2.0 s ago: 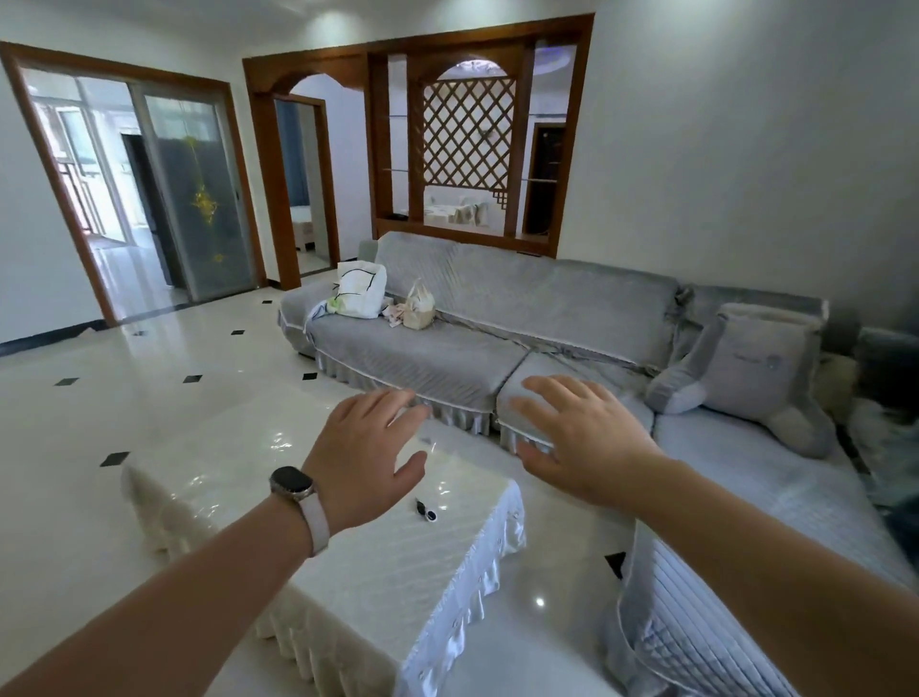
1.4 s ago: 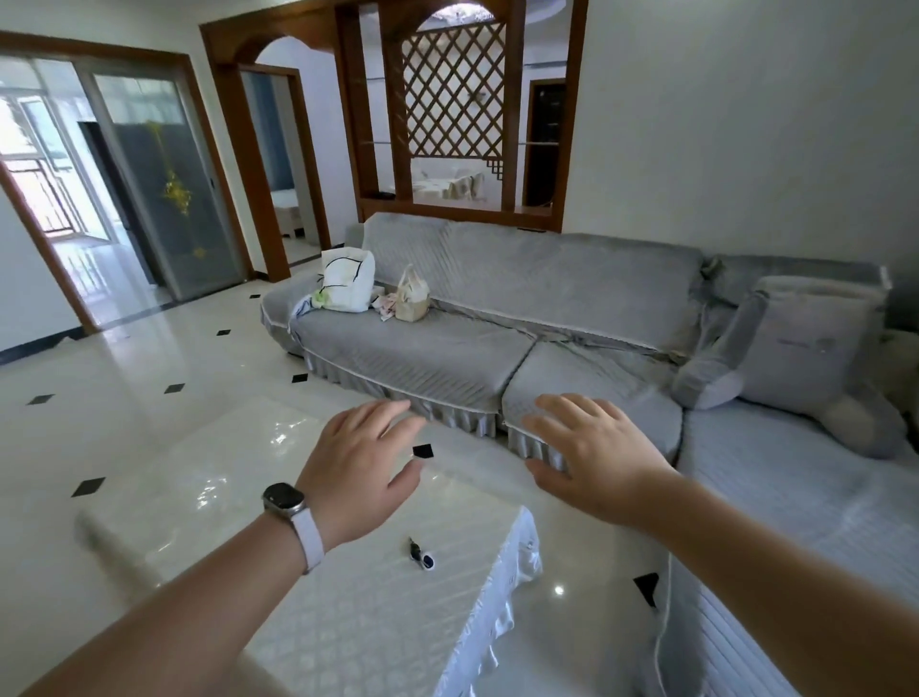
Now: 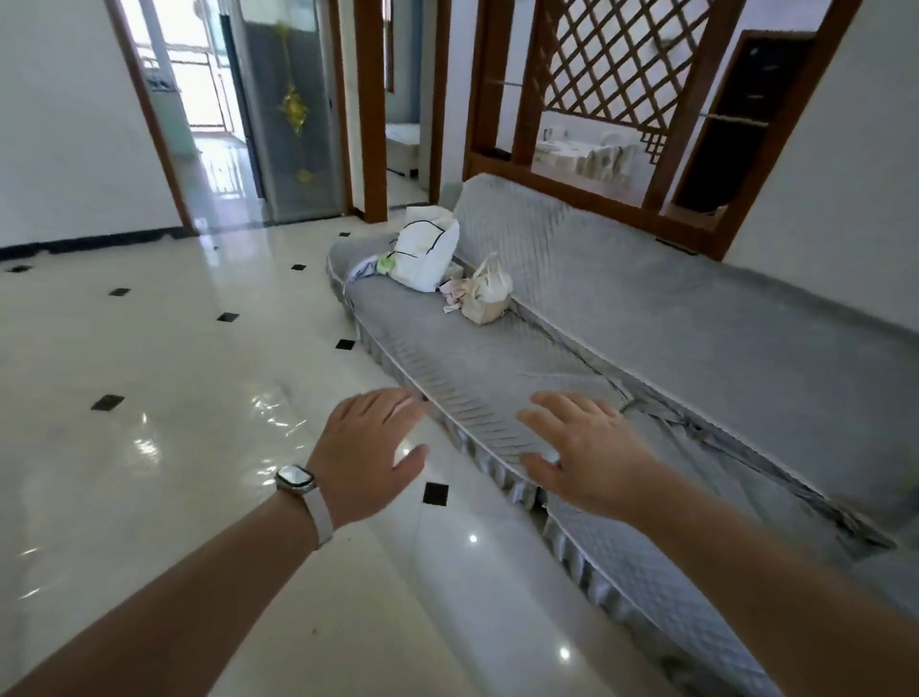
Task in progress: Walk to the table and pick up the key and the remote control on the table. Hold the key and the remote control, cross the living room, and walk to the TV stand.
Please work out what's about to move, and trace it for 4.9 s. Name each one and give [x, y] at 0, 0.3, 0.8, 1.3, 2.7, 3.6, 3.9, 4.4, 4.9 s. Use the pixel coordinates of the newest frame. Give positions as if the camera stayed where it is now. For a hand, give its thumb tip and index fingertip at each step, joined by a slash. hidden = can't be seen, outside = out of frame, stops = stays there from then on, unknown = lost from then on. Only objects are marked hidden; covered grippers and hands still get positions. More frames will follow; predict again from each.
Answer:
black-headed key with black-and-white fob: outside outside outside outside outside outside outside [218, 645] [383, 455]
small white remote with metal key blade: hidden hidden [232, 578] [232, 578] [225, 594] [239, 613] [209, 605] [282, 564] [442, 397]
left hand: [419, 448]/[419, 411] [304, 458]/[291, 429] [278, 540]/[244, 535] [270, 696]/[233, 696] outside outside outside [230, 627]/[229, 633] [390, 450]/[391, 453]
right hand: [523, 456]/[522, 419] [400, 432]/[393, 407] [355, 455]/[327, 446] [312, 560]/[289, 548] [235, 601]/[232, 584] [242, 618]/[242, 617] [221, 601]/[217, 603] [282, 569]/[280, 567] [431, 423]/[429, 423]

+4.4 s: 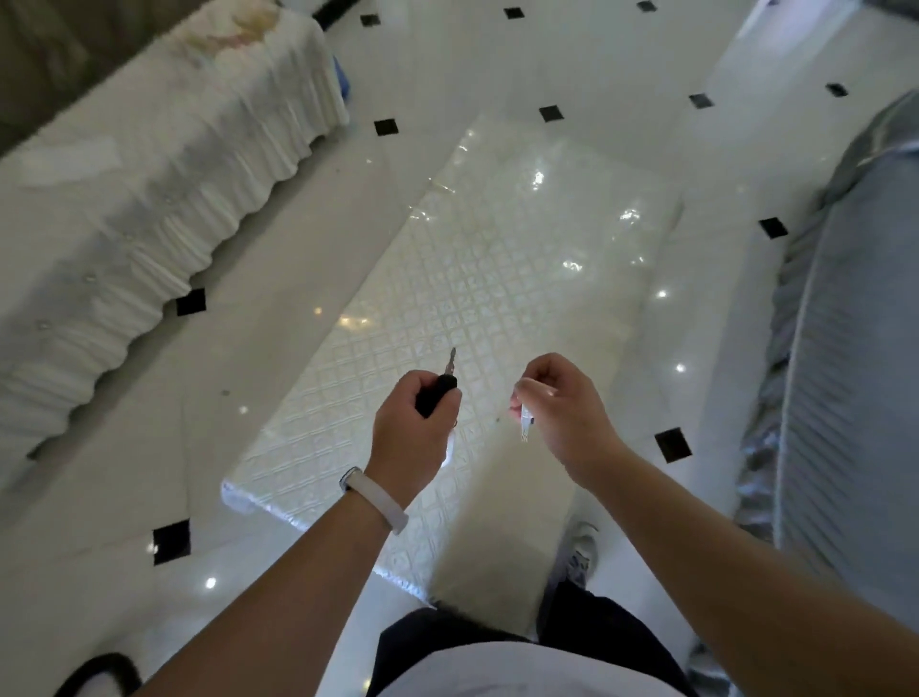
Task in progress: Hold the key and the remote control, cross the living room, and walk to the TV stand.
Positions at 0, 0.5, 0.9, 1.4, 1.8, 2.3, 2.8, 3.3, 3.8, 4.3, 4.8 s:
black-headed key with black-and-white fob: [437, 391] [751, 432] outside outside outside outside outside outside outside outside outside
small white remote with metal key blade: [528, 410] outside outside outside outside outside outside outside outside outside outside
left hand: [454, 390]/[450, 393] [753, 433]/[749, 438] outside outside outside outside outside outside outside outside outside
right hand: [524, 400]/[524, 396] [847, 467]/[848, 468] outside outside outside outside outside outside outside outside outside

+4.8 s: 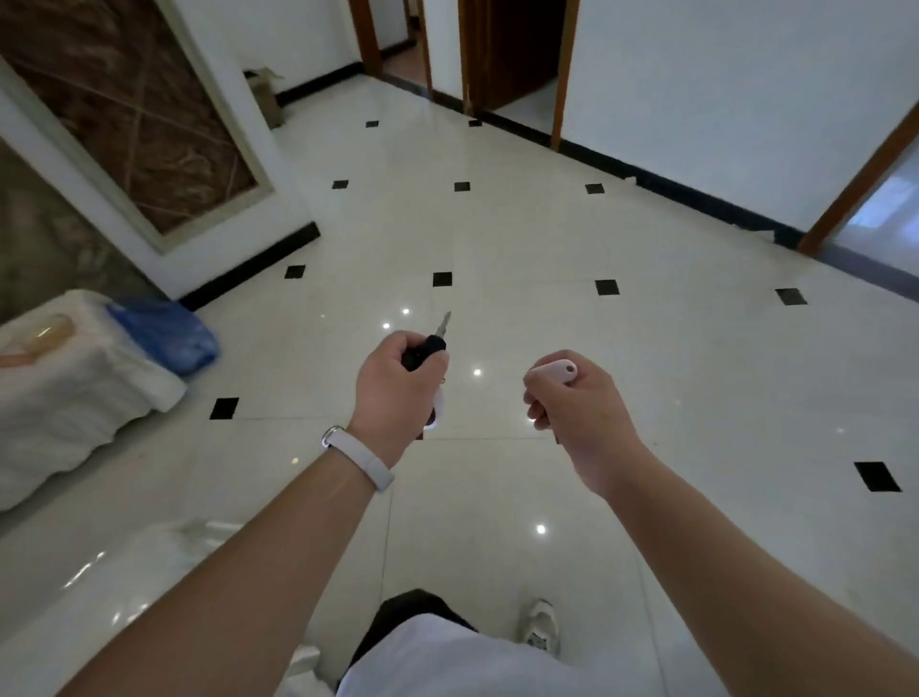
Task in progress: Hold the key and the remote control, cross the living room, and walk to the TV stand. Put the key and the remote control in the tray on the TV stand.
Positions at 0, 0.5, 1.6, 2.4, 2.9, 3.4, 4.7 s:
black-headed key with black-and-white fob: [425, 351] [250, 287] [71, 175] outside outside outside [17, 329]
small white remote with metal key blade: [554, 374] [382, 272] [154, 144] [26, 160] outside outside hidden
left hand: [439, 350]/[435, 351] [263, 279]/[261, 282] [81, 168]/[81, 173] outside outside outside [12, 331]/[13, 336]
right hand: [546, 383]/[528, 389] [375, 286]/[368, 287] [149, 153]/[147, 155] [25, 168]/[28, 172] outside outside [32, 316]/[31, 320]

